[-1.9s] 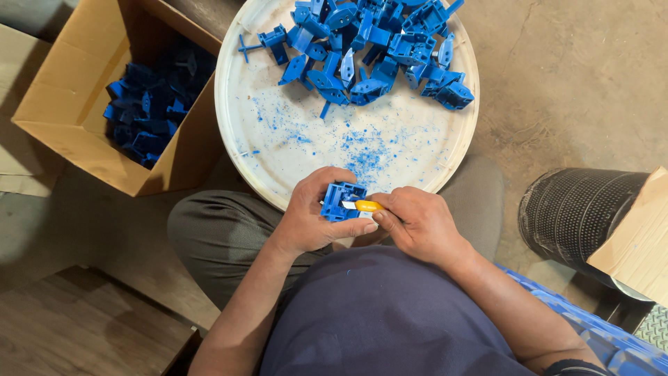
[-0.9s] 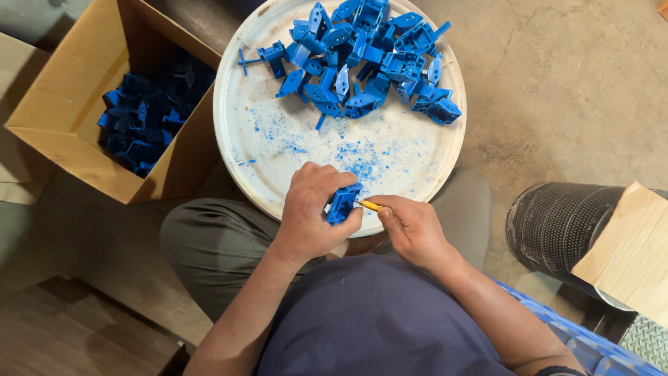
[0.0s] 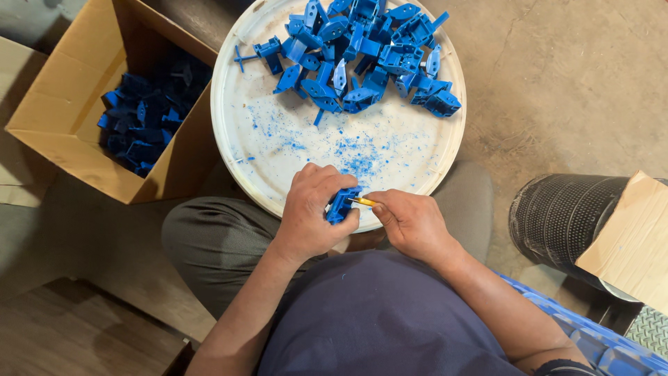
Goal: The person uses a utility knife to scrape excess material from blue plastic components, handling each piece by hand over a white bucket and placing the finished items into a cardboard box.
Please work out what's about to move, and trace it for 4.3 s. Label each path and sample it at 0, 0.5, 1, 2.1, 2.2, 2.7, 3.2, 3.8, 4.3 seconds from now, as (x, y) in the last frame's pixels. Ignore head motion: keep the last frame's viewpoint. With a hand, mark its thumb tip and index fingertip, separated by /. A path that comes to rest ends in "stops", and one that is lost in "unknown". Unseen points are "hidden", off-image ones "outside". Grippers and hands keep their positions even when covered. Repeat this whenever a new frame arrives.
left hand: (354, 211)/(355, 188) (354, 210)/(355, 189) (354, 210)/(355, 188) (373, 209)/(346, 182) stops

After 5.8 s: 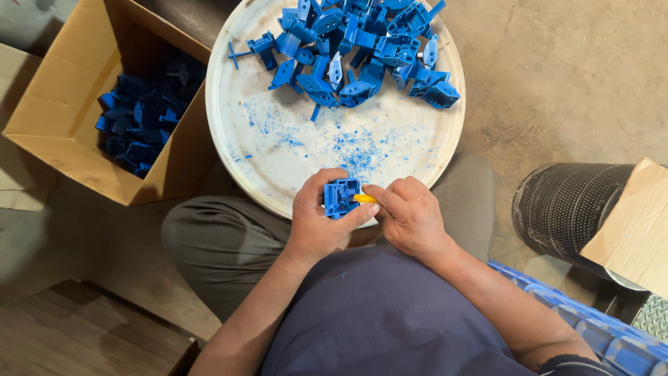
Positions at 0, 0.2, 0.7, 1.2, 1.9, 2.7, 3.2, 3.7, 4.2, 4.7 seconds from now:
yellow utility knife: (364, 198) (364, 200) (363, 212) (367, 209) (365, 214) (367, 208) (396, 202) (393, 178) (371, 191) (365, 193)
blue plastic component: (341, 198) (342, 200) (346, 209) (342, 206) (344, 208) (341, 208) (344, 200) (345, 187) (325, 192) (320, 190)
left hand: (372, 210)/(348, 182) (372, 210)/(348, 185) (365, 221)/(356, 195) (363, 224)/(355, 194) (367, 231)/(358, 197) (367, 228)/(353, 195) (364, 215)/(350, 177) (335, 183)/(329, 153) (328, 175)/(326, 164) (332, 181)/(321, 169)
right hand: (376, 210)/(366, 189) (376, 210)/(367, 191) (372, 215)/(367, 213) (376, 214)/(371, 199) (371, 223)/(368, 203) (372, 217)/(370, 198) (380, 212)/(370, 190) (371, 193)/(365, 174) (372, 202)/(362, 172) (366, 197)/(358, 191)

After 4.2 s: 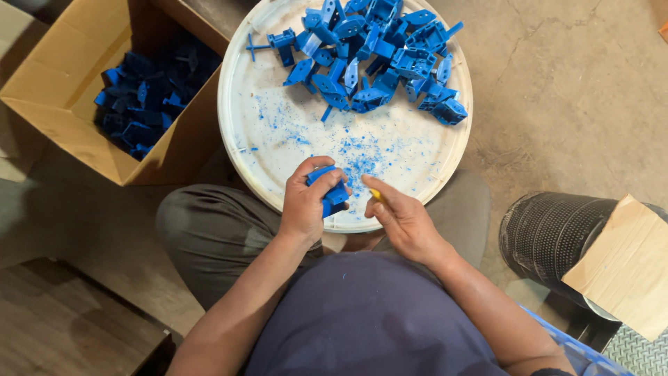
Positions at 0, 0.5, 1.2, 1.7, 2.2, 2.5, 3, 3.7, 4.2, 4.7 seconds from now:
yellow utility knife: (377, 194) (369, 195) (369, 195) (369, 195) (368, 202) (397, 181) (372, 195) (373, 196) (369, 203) (370, 208)
blue plastic component: (330, 190) (327, 187) (333, 195) (326, 185) (333, 191) (334, 193) (336, 189) (336, 196) (340, 206) (342, 210)
left hand: (336, 173)/(334, 162) (340, 180)/(330, 166) (345, 182)/(339, 171) (336, 171)/(322, 164) (340, 173)/(332, 169) (335, 171)/(331, 173) (336, 171)/(327, 165) (325, 169)/(329, 171) (334, 171)/(345, 181) (340, 174)/(348, 186)
right hand: (376, 204)/(370, 175) (370, 199)/(362, 192) (360, 202)/(358, 210) (370, 203)/(363, 192) (351, 210)/(353, 198) (376, 184)/(376, 190) (353, 207)/(361, 197) (357, 207)/(362, 198) (349, 217)/(372, 208) (348, 218)/(375, 213)

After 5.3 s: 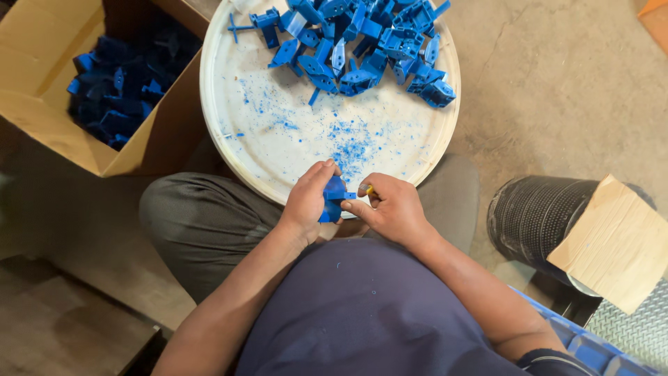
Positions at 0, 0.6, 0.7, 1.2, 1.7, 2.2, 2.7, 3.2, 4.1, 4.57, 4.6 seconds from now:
yellow utility knife: (369, 190) (397, 180) (401, 169) (466, 134) (529, 98) (431, 128) (375, 145) (375, 141) (371, 138) (351, 159) (352, 158)
blue plastic component: (334, 197) (287, 122) (201, 55) hidden hidden hidden hidden hidden hidden hidden hidden
blue plastic component: (437, 94) (437, 94) (437, 94) (437, 94) (509, 93) (402, 121) (342, 150) (350, 152) (336, 146) (334, 166) (335, 166)
left hand: (328, 162)/(339, 174) (253, 93)/(283, 99) (197, 71)/(228, 67) (330, 148)/(324, 144) (359, 166)/(351, 161) (347, 167)/(341, 149) (337, 140)/(340, 130) (355, 153)/(354, 141) (334, 142)/(335, 132) stops
right hand: (344, 206)/(364, 198) (380, 189)/(377, 172) (384, 180)/(381, 166) (375, 215)/(365, 200) (508, 109)/(527, 89) (410, 136)/(420, 138) (367, 155)/(361, 142) (362, 145)/(360, 133) (369, 138)/(364, 123) (342, 170)/(340, 153) (339, 176)/(341, 154)

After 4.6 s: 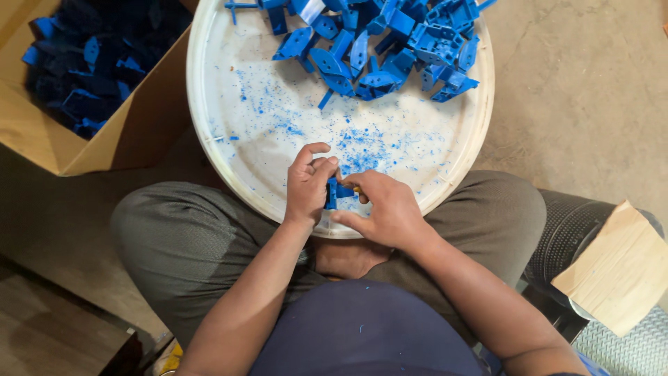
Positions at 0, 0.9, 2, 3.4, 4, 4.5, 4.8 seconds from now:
yellow utility knife: (357, 190) (355, 191) (354, 195) (354, 199) (354, 206) (360, 195) (369, 176)
left hand: (335, 161)/(332, 151) (342, 167)/(341, 156) (343, 167)/(342, 156) (340, 164)/(338, 158) (340, 165)/(337, 157) (328, 158)/(332, 156) (323, 153)/(342, 171)
right hand: (342, 209)/(345, 183) (332, 222)/(354, 191) (328, 220)/(353, 198) (329, 217)/(356, 204) (329, 216)/(358, 208) (338, 206)/(362, 201) (349, 181)/(360, 181)

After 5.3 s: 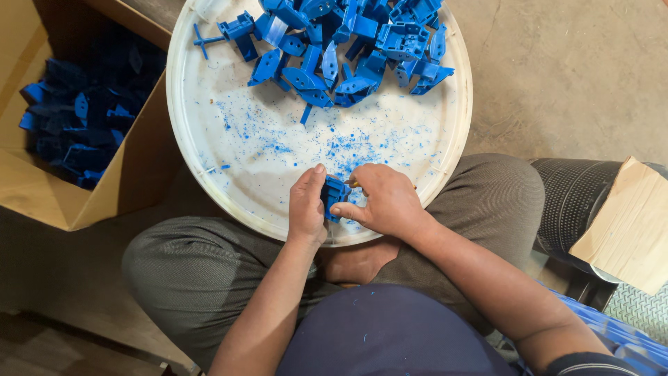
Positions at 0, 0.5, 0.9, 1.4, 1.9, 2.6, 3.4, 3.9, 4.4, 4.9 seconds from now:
yellow utility knife: (354, 184) (354, 185) (351, 190) (353, 188) (357, 197) (355, 185) (345, 194) stops
blue plastic component: (334, 196) (337, 197) (335, 196) (338, 196) (339, 194) (333, 176) (326, 193) stops
left hand: (317, 167)/(329, 182) (322, 166)/(327, 185) (321, 166)/(327, 186) (324, 166)/(328, 188) (328, 167)/(331, 186) (331, 181)/(331, 182) (317, 167)/(321, 178) (317, 166)/(324, 183) (320, 166)/(326, 182) (323, 166)/(326, 183)
right hand: (333, 215)/(355, 185) (333, 222)/(357, 187) (331, 225)/(355, 192) (331, 226)/(358, 190) (336, 215)/(365, 201) (333, 200)/(360, 194) (346, 199)/(347, 198) (342, 202)/(336, 194) stops

